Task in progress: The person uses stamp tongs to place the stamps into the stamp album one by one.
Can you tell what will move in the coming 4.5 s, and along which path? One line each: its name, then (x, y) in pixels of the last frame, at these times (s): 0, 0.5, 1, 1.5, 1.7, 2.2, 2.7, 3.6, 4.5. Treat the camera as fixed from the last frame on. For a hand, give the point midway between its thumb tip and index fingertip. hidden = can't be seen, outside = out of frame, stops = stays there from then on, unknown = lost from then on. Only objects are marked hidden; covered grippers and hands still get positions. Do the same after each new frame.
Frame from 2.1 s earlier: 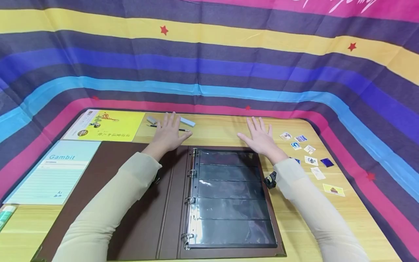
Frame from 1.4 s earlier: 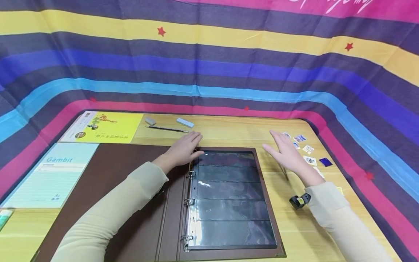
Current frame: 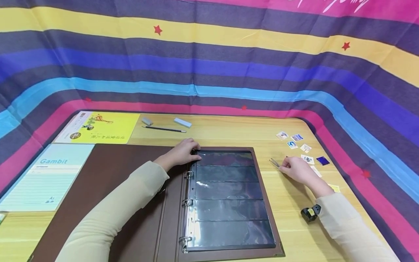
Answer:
metal stamp tongs: (278, 164) (289, 166) (308, 158) (303, 157) (303, 159) (302, 157) (301, 165) (296, 160) (246, 134)
blue patterned stamp: (291, 160) (291, 160) (291, 160) (291, 160) (291, 160) (291, 160) (288, 164) (288, 168) (237, 140)
right hand: (283, 170) (286, 166) (309, 159) (306, 161) (305, 162) (305, 160) (305, 165) (302, 161) (250, 134)

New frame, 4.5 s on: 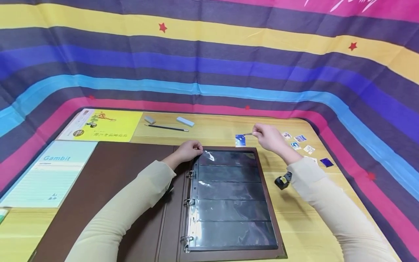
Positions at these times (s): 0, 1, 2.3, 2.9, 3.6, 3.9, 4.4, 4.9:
metal stamp tongs: (249, 134) (217, 144) (230, 141) (296, 146) (329, 176) (324, 177) (324, 179) (311, 189)
blue patterned stamp: (240, 140) (209, 151) (208, 158) stops
pale white stamp: (318, 174) (318, 174) (318, 174) (318, 174) (318, 174) (315, 177) (310, 179) (299, 181)
right hand: (254, 134) (220, 144) (231, 142) (298, 149) (333, 181) (327, 182) (327, 183) (317, 190)

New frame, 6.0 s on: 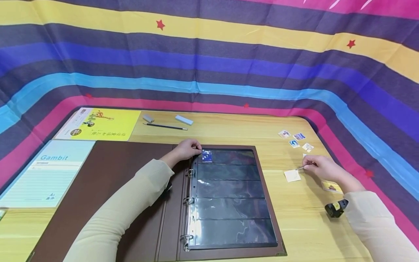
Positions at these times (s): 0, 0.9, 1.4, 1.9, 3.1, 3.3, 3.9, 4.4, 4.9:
metal stamp tongs: (302, 167) (242, 135) (229, 139) (231, 148) (244, 142) (263, 144) (330, 180) (323, 182) (316, 173)
pale white stamp: (292, 175) (231, 142) (220, 146) (222, 154) stops
yellow stamp: (331, 187) (331, 187) (331, 187) (331, 187) (331, 187) (331, 187) (331, 187) (318, 182) (308, 176)
right hand: (306, 168) (245, 135) (232, 140) (233, 146) (245, 143) (265, 146) (335, 184) (326, 187) (322, 175)

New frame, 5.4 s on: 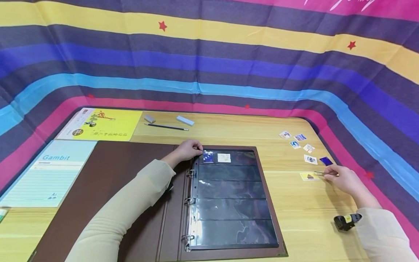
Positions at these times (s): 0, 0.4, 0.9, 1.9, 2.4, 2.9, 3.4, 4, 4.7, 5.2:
metal stamp tongs: (322, 173) (322, 177) (308, 160) (249, 140) (252, 148) (253, 149) (253, 149) (245, 147) stops
yellow stamp: (310, 176) (308, 178) (292, 163) (238, 146) (241, 153) (244, 157) stops
right hand: (327, 177) (329, 179) (313, 161) (253, 140) (255, 147) (257, 149) (256, 147) (247, 146) stops

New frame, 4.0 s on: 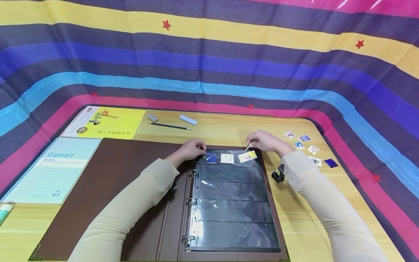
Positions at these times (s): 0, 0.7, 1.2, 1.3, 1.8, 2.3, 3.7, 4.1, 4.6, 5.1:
metal stamp tongs: (247, 148) (246, 147) (248, 150) (247, 150) (248, 149) (249, 149) (258, 149) (255, 150) (253, 150) (261, 144)
right hand: (250, 146) (248, 146) (248, 148) (248, 148) (250, 148) (251, 148) (260, 146) (258, 147) (256, 146) (264, 144)

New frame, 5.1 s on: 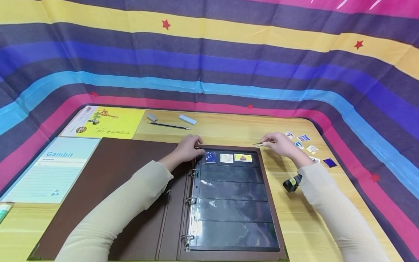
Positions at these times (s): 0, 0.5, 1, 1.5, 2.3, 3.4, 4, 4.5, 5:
metal stamp tongs: (261, 144) (294, 149) (320, 162) (307, 160) (308, 164) (228, 150) (222, 162) (222, 163) (239, 156)
white stamp with dark picture: (315, 160) (314, 160) (314, 161) (301, 161) (299, 166) (218, 154) (214, 168) (214, 171) (213, 172)
left hand: (202, 149) (204, 165) stops
right hand: (263, 144) (298, 151) (326, 165) (312, 162) (315, 166) (231, 150) (225, 161) (225, 164) (244, 156)

